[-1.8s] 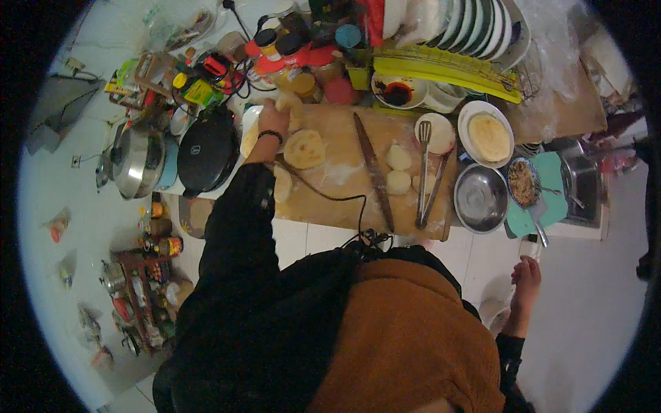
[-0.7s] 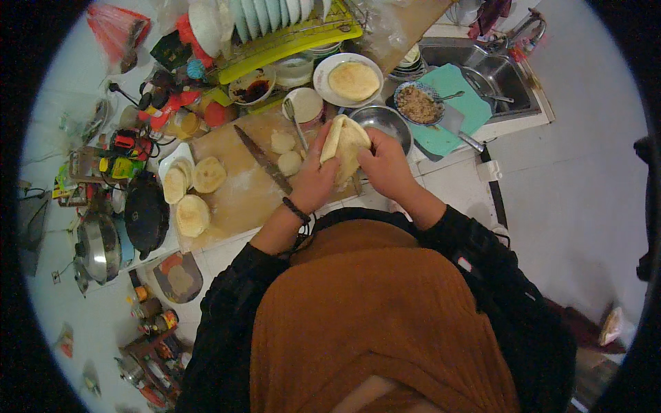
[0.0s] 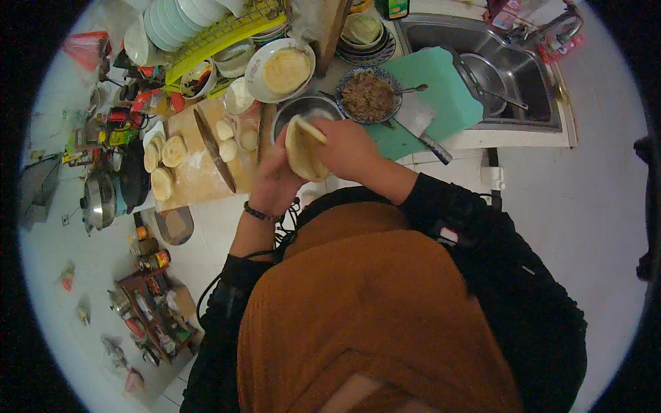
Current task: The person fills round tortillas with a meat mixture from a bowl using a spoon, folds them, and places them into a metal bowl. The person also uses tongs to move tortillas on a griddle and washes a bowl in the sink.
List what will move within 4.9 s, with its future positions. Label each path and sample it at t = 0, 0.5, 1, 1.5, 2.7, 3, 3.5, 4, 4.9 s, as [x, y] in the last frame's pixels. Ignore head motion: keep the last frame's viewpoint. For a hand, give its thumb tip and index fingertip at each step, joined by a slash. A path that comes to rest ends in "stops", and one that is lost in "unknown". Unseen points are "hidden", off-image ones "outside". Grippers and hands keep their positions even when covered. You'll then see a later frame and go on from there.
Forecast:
split round flatbread: [305, 150] [323, 167] [354, 165] [305, 142] [324, 132] [327, 125] [342, 112] [353, 105] [324, 120]
metal spoon: [410, 90] [410, 90] [410, 90] [392, 85] [396, 94] [399, 97] [406, 88] [372, 96] [394, 103]
left hand: [279, 141]/[304, 130] [299, 152]/[317, 134] [357, 196]/[343, 134] [324, 167]/[306, 142] [339, 156]/[296, 120] [341, 148]/[299, 112] [352, 137]/[314, 95] [366, 132]/[329, 85] [341, 143]/[299, 105]
right hand: [315, 150]/[309, 134] [332, 152]/[318, 142] [359, 142]/[345, 123] [397, 84]/[397, 83] [400, 91]/[398, 91] [411, 88]/[401, 93] [423, 79]/[411, 84] [379, 89]/[380, 89] [404, 96]/[403, 99]

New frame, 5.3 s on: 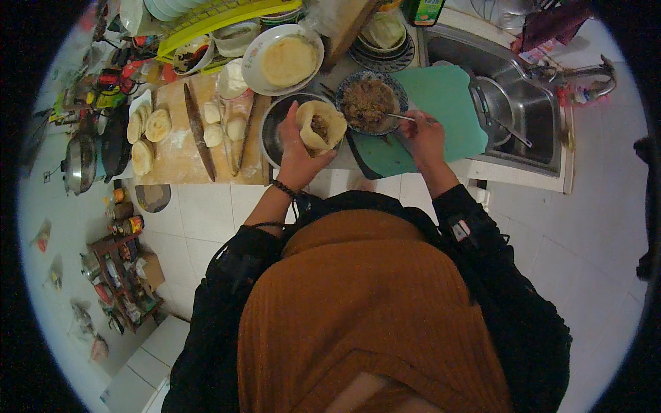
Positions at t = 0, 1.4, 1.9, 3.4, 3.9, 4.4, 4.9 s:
split round flatbread: [320, 126] [361, 113] [315, 120] [356, 113] [264, 66] [277, 56] [289, 47]
metal spoon: [397, 116] [385, 109] [396, 112] [374, 124] [407, 108] stops
left hand: [331, 152]/[294, 104] [370, 144]/[332, 84] [329, 145]/[288, 101] [368, 142]/[326, 85] [279, 87]/[239, 51] [291, 79]/[260, 37] [308, 71]/[271, 33]
right hand: [416, 112]/[406, 114] [394, 107]/[395, 106] [406, 104]/[406, 105] [394, 114]/[389, 116] [414, 115]/[418, 110] [314, 89]/[313, 82] [313, 76]/[313, 65]

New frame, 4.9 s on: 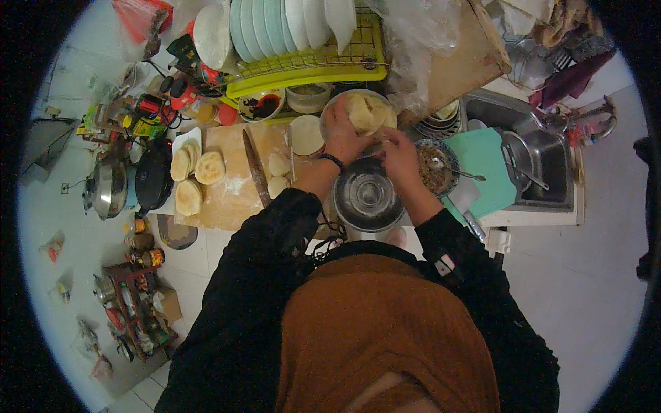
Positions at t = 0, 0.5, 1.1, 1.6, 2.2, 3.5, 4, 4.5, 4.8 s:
split round flatbread: [362, 112] [352, 112] stops
split round flatbread: [210, 167] [210, 167] [218, 163] [262, 162] [366, 184] [397, 206] [244, 249] [154, 269] [137, 220]
left hand: [376, 136]/[344, 94] [353, 145]/[327, 108] [220, 175]/[214, 145] [268, 192]/[259, 143] [354, 196]/[357, 170] [374, 199]/[394, 192] [223, 259]/[239, 233] [147, 275]/[151, 261] [130, 225]/[136, 213]
right hand: [383, 142]/[381, 131] [419, 161]/[416, 154] [452, 209]/[448, 207] [355, 186]/[346, 185] [379, 195]/[385, 174] [471, 179]/[471, 174] [426, 217]/[425, 213] [315, 199]/[335, 179] [327, 230]/[341, 209]

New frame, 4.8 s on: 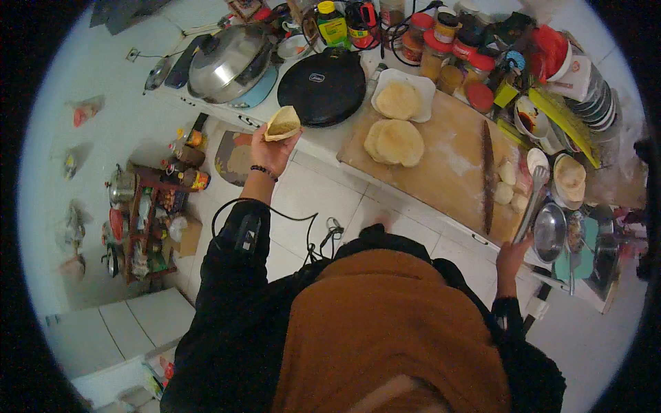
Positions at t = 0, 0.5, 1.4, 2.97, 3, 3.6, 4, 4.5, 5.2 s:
split round flatbread: [282, 124] [254, 24] hidden hidden hidden hidden hidden hidden hidden
metal tongs: [532, 204] [400, 148] [333, 103] [342, 70] [341, 67] [318, 113] [311, 102] [311, 104] [312, 84]
black electric griddle lid: [321, 88] [325, 49] [331, 29] stops
small round flatbread: hidden [321, 78] [317, 74] [353, 100] stops
small round flatbread: hidden [334, 73] [334, 73] [308, 48] [308, 47] [276, 49] stops
small round flatbread: hidden [307, 103] [307, 103] [307, 103] [307, 103] [307, 103] [318, 93] [314, 107] [314, 107]
left hand: [265, 124]/[282, 115] [234, 23]/[267, 15] outside outside outside outside stops
right hand: [509, 244]/[527, 232] [405, 196]/[410, 191] [344, 146]/[357, 129] [365, 95]/[374, 87] [365, 96]/[372, 85] [351, 142]/[353, 157] [334, 141]/[343, 131] [333, 147]/[349, 137] [333, 107]/[341, 107]

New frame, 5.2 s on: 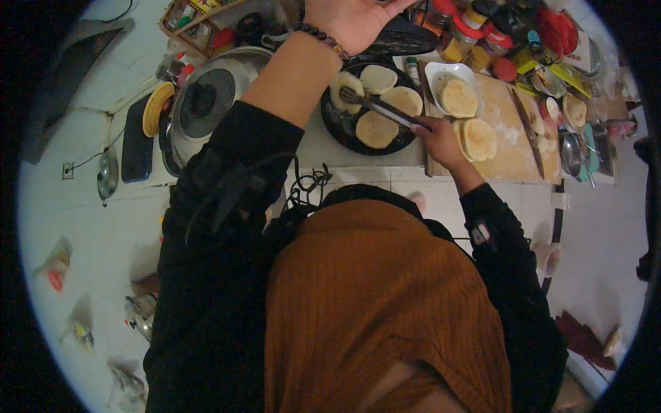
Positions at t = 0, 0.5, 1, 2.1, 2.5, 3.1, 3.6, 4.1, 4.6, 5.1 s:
split round flatbread: hidden hidden hidden [391, 1] [376, 106] [396, 182] [528, 145] [583, 185] [592, 178] [590, 168]
metal tongs: [384, 108] [421, 102] [426, 100] [466, 154] [475, 155] [551, 164] [574, 155] stops
black electric griddle lid: [389, 37] [393, 38] [396, 39] [405, 48] [425, 91] [463, 100] stops
small round flatbread: [378, 80] [378, 80] [399, 76] [409, 84] hidden hidden hidden hidden hidden hidden
left hand: outside outside outside outside [345, 93]/[380, 80] [385, 175]/[395, 159] [542, 133]/[533, 129] [588, 174]/[582, 170] [594, 164]/[591, 167] [591, 164]/[587, 164]
right hand: [413, 126]/[414, 123] [446, 134]/[450, 132] [456, 127]/[452, 132] [474, 185]/[475, 182] [451, 176]/[457, 159] [520, 179]/[526, 168] [563, 191]/[563, 185] [586, 199]/[584, 195] [598, 165]/[594, 163] [604, 156]/[601, 153]

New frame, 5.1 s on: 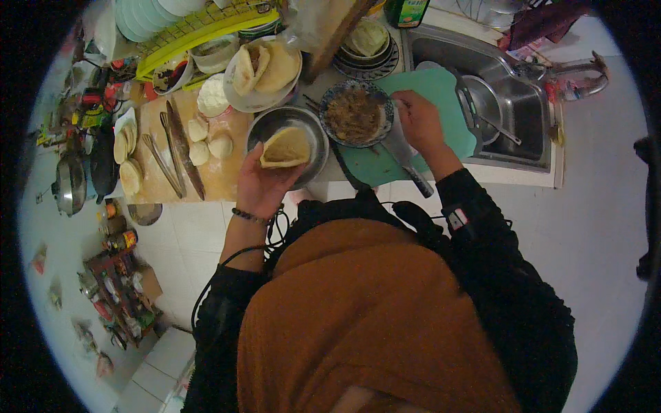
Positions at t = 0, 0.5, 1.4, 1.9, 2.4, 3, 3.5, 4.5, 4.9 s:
split round flatbread: [285, 148] [306, 148] [344, 134] [304, 140] [284, 151] [289, 158] [298, 156] [347, 136] [351, 134]
metal spoon: [384, 101] [384, 126] [368, 138] [393, 117] [363, 139] [384, 128] [379, 140] [377, 141] [382, 148]
left hand: [258, 147]/[284, 141] [283, 150]/[302, 141] [320, 129]/[346, 123] [277, 136]/[304, 129] [256, 152]/[283, 141] [259, 158]/[285, 146] [270, 154]/[292, 149] [321, 132]/[345, 125] [322, 129]/[350, 123]
right hand: [398, 103]/[395, 99] [396, 119]/[388, 122] [384, 131]/[376, 124] [406, 128]/[399, 122] [376, 145]/[372, 137] [396, 132]/[392, 127] [398, 132]/[390, 132] [401, 152]/[391, 143] [406, 150]/[396, 143]

